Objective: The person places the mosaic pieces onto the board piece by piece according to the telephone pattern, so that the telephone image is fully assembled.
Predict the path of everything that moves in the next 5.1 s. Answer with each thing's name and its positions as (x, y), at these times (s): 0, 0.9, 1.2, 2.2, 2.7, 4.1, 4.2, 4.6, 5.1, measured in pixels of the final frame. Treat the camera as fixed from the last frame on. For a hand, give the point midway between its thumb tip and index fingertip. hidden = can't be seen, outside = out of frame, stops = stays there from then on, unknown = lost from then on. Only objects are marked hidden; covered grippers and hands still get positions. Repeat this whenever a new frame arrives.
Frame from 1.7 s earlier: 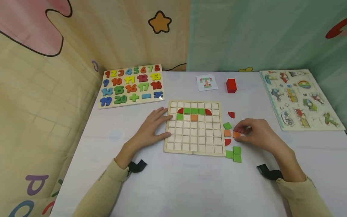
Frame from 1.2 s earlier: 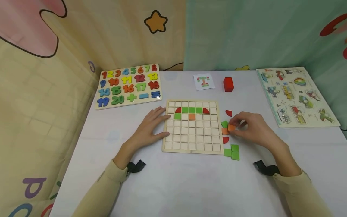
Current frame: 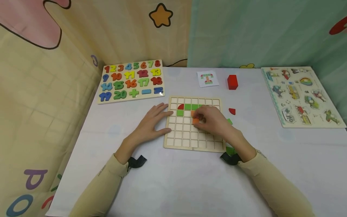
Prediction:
green square tile: (229, 121) hidden hidden (228, 122) (222, 122) (202, 136) stops
right hand: (194, 123) (199, 120) (213, 116) (230, 123) (223, 125) (203, 137) (207, 134) (222, 124) (227, 128)

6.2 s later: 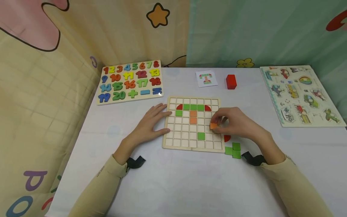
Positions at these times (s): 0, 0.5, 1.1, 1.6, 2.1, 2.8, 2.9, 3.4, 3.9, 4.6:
orange square tile: (214, 125) (195, 126) (193, 128) stops
red quarter-circle tile: (230, 110) (230, 110) (230, 110) (230, 110) (230, 110) (231, 110) (231, 110) (225, 112) (206, 123) (200, 127)
right hand: (212, 128) (194, 128) (191, 130) (196, 127) (218, 111) (230, 111) (230, 111) (224, 113) (205, 125) (201, 128)

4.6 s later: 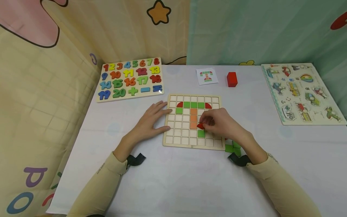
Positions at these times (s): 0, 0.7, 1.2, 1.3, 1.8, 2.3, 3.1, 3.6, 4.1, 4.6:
red quarter-circle tile: (227, 136) (227, 136) (227, 136) (227, 136) (227, 136) (227, 136) (226, 125) (205, 119) (187, 124) (186, 126)
right hand: (202, 126) (203, 128) (209, 124) (212, 124) (226, 127) (226, 137) (222, 128) (202, 122) (185, 122) (184, 124)

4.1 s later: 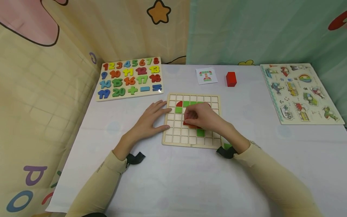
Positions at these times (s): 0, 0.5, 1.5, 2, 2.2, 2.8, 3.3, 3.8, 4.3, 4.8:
green square tile: (235, 143) (235, 143) (235, 143) (235, 143) (235, 143) (236, 143) (230, 136) (205, 129) (192, 131) (192, 132)
right hand: (184, 121) (183, 124) (221, 125) (233, 135) (234, 140) (235, 145) (231, 137) (207, 129) (192, 130) (192, 132)

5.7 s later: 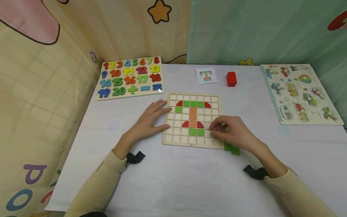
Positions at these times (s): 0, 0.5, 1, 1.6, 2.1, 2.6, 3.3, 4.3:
green square tile: (236, 151) (236, 151) (236, 151) (236, 147) (221, 138) (198, 131) (185, 130) (185, 132)
right hand: (211, 133) (228, 140) (234, 151) (235, 150) (221, 140) (197, 133) (183, 132) (190, 131)

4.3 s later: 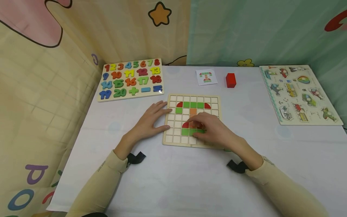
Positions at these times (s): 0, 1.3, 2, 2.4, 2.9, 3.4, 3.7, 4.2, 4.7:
green square tile: (228, 147) (228, 147) (228, 144) (228, 139) (218, 118) (209, 112) stops
right hand: (190, 131) (224, 141) (228, 146) (228, 141) (218, 120) (208, 112) (209, 112) (208, 110) (206, 110)

